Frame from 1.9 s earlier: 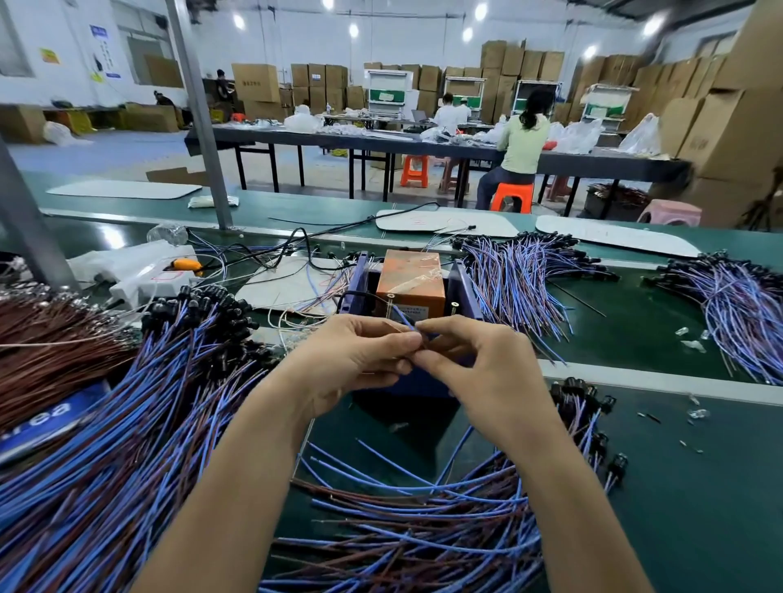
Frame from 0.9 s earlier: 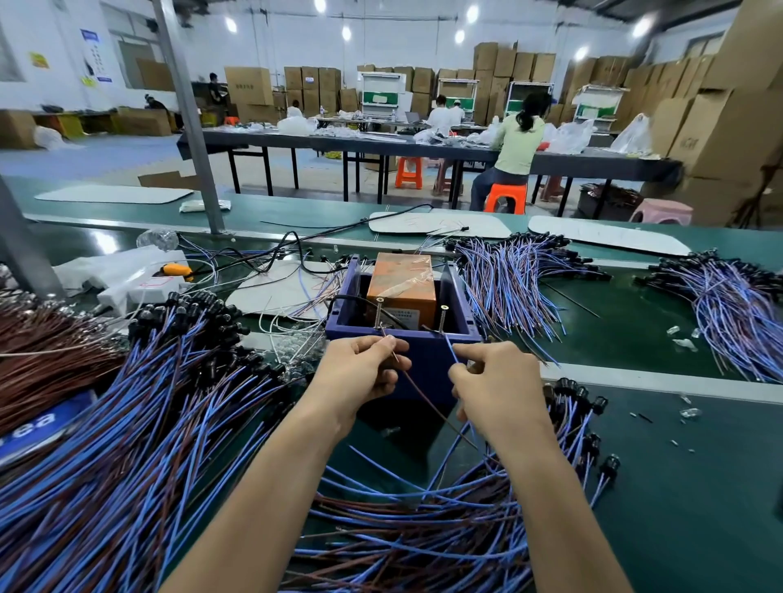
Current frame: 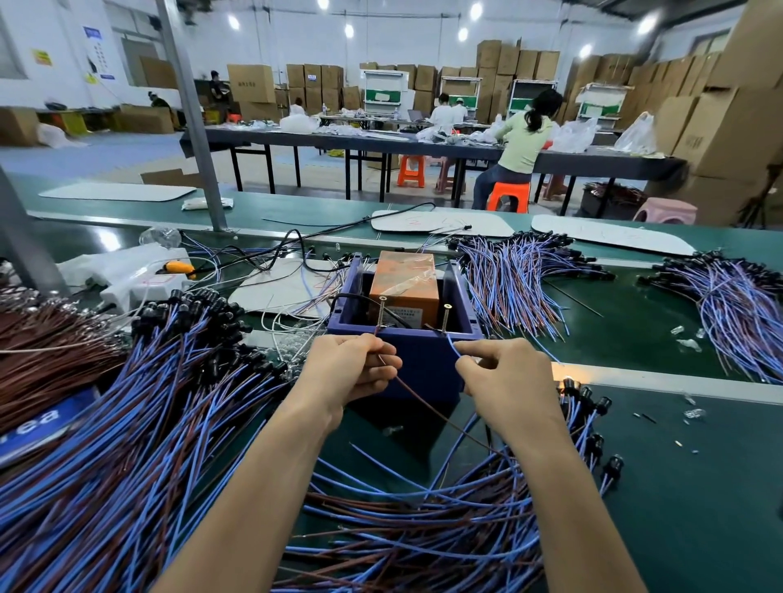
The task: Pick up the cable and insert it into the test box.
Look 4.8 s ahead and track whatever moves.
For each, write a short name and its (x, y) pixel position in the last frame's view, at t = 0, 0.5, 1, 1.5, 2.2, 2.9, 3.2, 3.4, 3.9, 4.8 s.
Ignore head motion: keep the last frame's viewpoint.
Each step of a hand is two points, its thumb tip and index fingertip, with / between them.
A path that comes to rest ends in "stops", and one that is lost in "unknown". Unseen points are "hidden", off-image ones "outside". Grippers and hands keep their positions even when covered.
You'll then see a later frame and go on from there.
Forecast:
blue and brown cable with black socket: hidden hidden hidden hidden (366, 433) (462, 411) (459, 450) (476, 451) (467, 458) (458, 460)
left hand: (379, 340)/(396, 351) (398, 340)/(416, 359) (296, 403)/(300, 405) (298, 399)/(313, 391) (438, 351)/(448, 301) (367, 372)/(367, 370) (379, 390)/(377, 385) (392, 380)/(393, 366) (413, 336)/(413, 335) (380, 352)/(390, 360)
right hand: (466, 356)/(449, 339) (452, 358)/(433, 348) (385, 426)/(374, 440) (387, 412)/(367, 424) (417, 347)/(398, 347) (591, 395)/(583, 343) (490, 369)/(487, 349) (403, 378)/(388, 353) (419, 345)/(416, 358) (438, 361)/(424, 370)

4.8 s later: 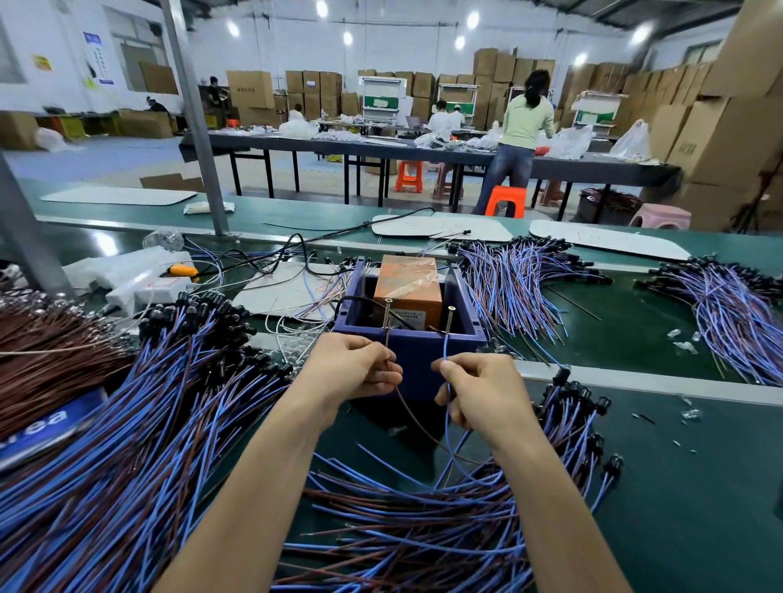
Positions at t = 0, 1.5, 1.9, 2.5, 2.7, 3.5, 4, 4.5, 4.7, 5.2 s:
blue and brown cable with black socket: hidden hidden hidden hidden hidden (494, 372) (464, 419) (478, 401) (465, 415) (483, 445)

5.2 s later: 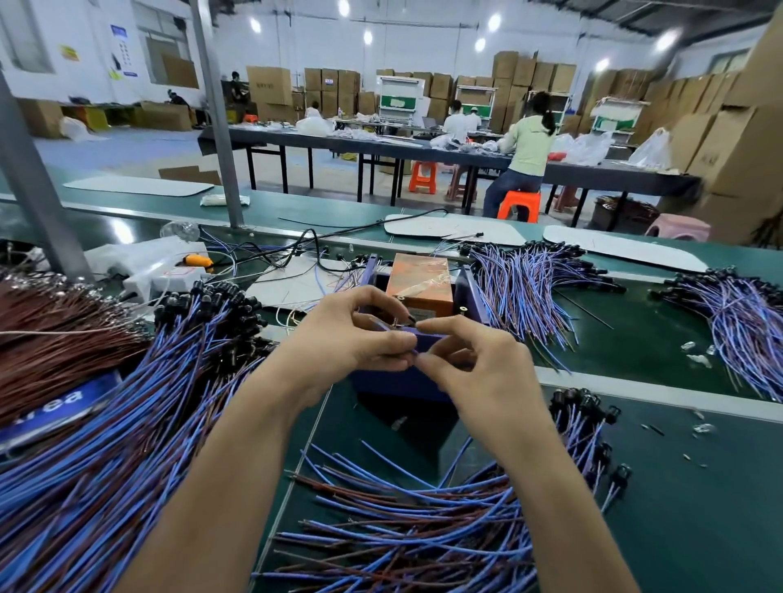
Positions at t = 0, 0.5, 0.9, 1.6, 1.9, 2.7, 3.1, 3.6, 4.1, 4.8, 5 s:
blue and brown cable with black socket: (489, 446) (478, 466) (473, 460) (473, 462) (462, 473) hidden hidden hidden hidden hidden hidden
blue and brown cable with black socket: hidden hidden hidden hidden hidden hidden (269, 420) (347, 384) (499, 358) (469, 439) (469, 445)
left hand: (413, 342)/(409, 320) (407, 347)/(413, 346) (398, 351)/(406, 364) (399, 359)/(402, 368) (418, 351)/(420, 357) (293, 375)/(304, 368) (335, 383)/(338, 380) (405, 330)/(406, 338) (391, 362)/(391, 373) (424, 339)/(428, 337) (434, 337)/(435, 335)
right hand: (413, 354)/(407, 328) (473, 370)/(467, 351) (472, 381)/(461, 356) (472, 383)/(457, 359) (422, 379)/(415, 369) (399, 403)/(372, 403) (399, 396)/(371, 404) (455, 326)/(424, 316) (629, 333)/(629, 323) (444, 348)/(442, 332) (424, 353)/(429, 348)

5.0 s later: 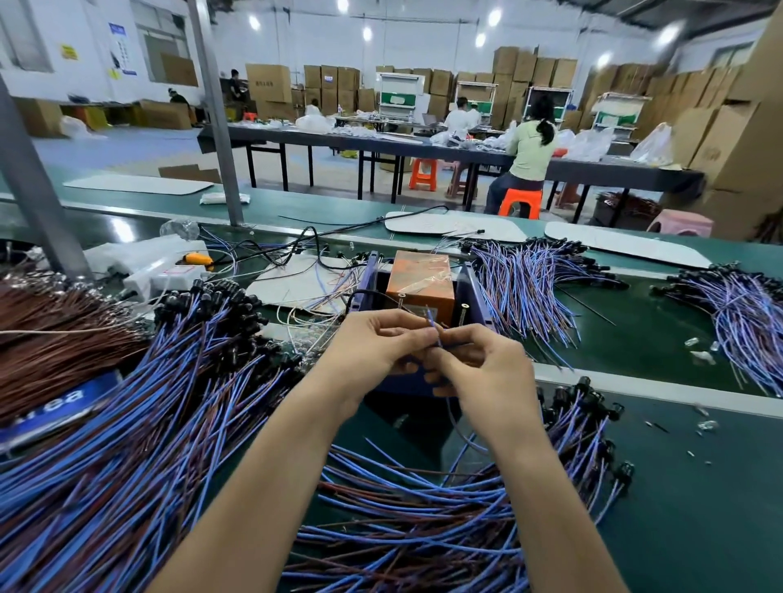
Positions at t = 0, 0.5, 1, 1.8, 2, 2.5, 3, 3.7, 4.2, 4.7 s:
blue and brown cable with black socket: hidden hidden hidden hidden hidden hidden (363, 399) (470, 434) (489, 439) (480, 438)
left hand: (436, 334)/(437, 333) (403, 333)/(415, 345) (398, 334)/(410, 347) (315, 370)/(332, 372) (292, 387)/(312, 376) (286, 356)/(300, 339) (429, 340)/(458, 312) (378, 367)/(384, 370) (407, 337)/(394, 330) (416, 327)/(418, 331)
right hand: (427, 350)/(431, 345) (469, 366)/(459, 378) (462, 361)/(448, 369) (395, 430)/(372, 417) (393, 428)/(370, 406) (400, 420)/(375, 400) (438, 321)/(421, 333) (550, 381)/(557, 403) (404, 359)/(402, 355) (441, 340)/(438, 357)

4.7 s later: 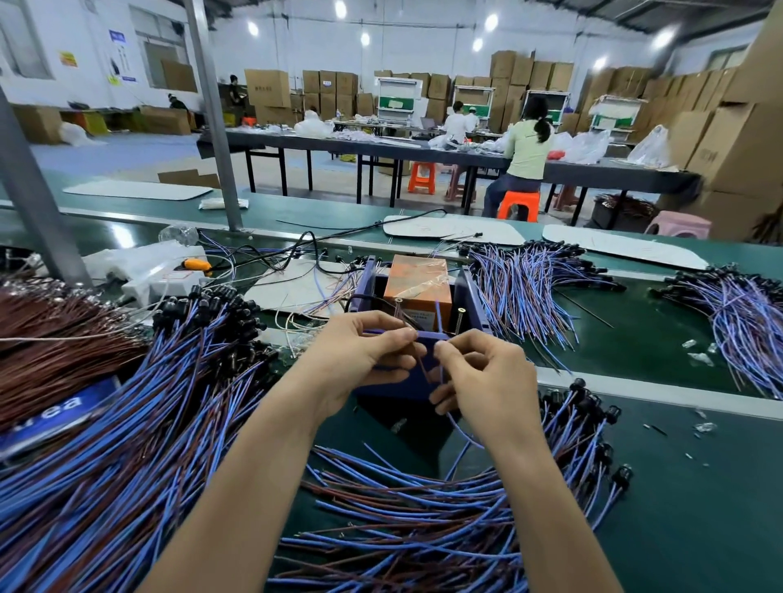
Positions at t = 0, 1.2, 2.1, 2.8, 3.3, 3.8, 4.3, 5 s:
blue and brown cable with black socket: (477, 443) (461, 455) hidden hidden hidden hidden hidden hidden
blue and brown cable with black socket: hidden hidden hidden (411, 402) (459, 437) (468, 450) (468, 460) (467, 458)
left hand: (413, 332)/(415, 335) (399, 338)/(409, 346) (301, 399)/(340, 371) (452, 384)/(455, 390) (371, 356)/(363, 362) (427, 329)/(432, 331) (399, 342)/(405, 356) (397, 345)/(402, 357)
right hand: (438, 345)/(435, 362) (416, 371)/(403, 377) (398, 406)/(372, 406) (506, 317)/(490, 323) (537, 377)/(561, 394) (418, 349)/(412, 348) (462, 372)/(451, 381) (465, 372)/(455, 373)

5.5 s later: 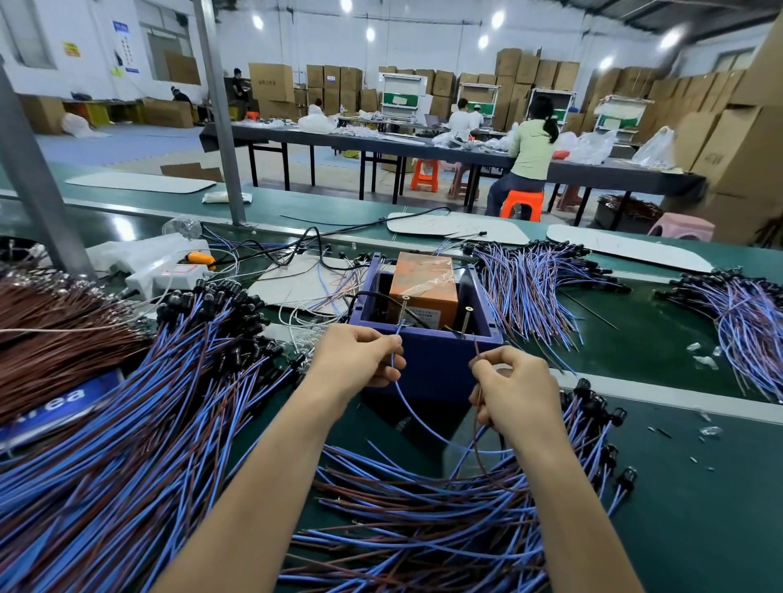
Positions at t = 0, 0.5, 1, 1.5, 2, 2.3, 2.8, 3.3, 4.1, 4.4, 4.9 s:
blue and brown cable with black socket: hidden hidden hidden hidden (329, 454) (387, 417) (468, 413) (476, 436) (459, 453) stops
left hand: (399, 337)/(404, 353) (396, 331)/(400, 352) (406, 313)/(419, 326) (290, 390)/(316, 377) (390, 369)/(390, 357) (443, 367)/(455, 334) (360, 378)/(358, 386) (404, 368)/(408, 361) (403, 340)/(411, 347) (403, 346)/(413, 355) (403, 344)/(413, 359)
right hand: (477, 364)/(468, 369) (472, 358)/(463, 366) (426, 374)/(422, 384) (392, 416)/(371, 416) (399, 365)/(384, 371) (484, 319)/(477, 317) (582, 344)/(580, 328) (417, 365)/(412, 355) (465, 371)/(458, 368) (458, 373)/(448, 384) (454, 384)/(440, 393)

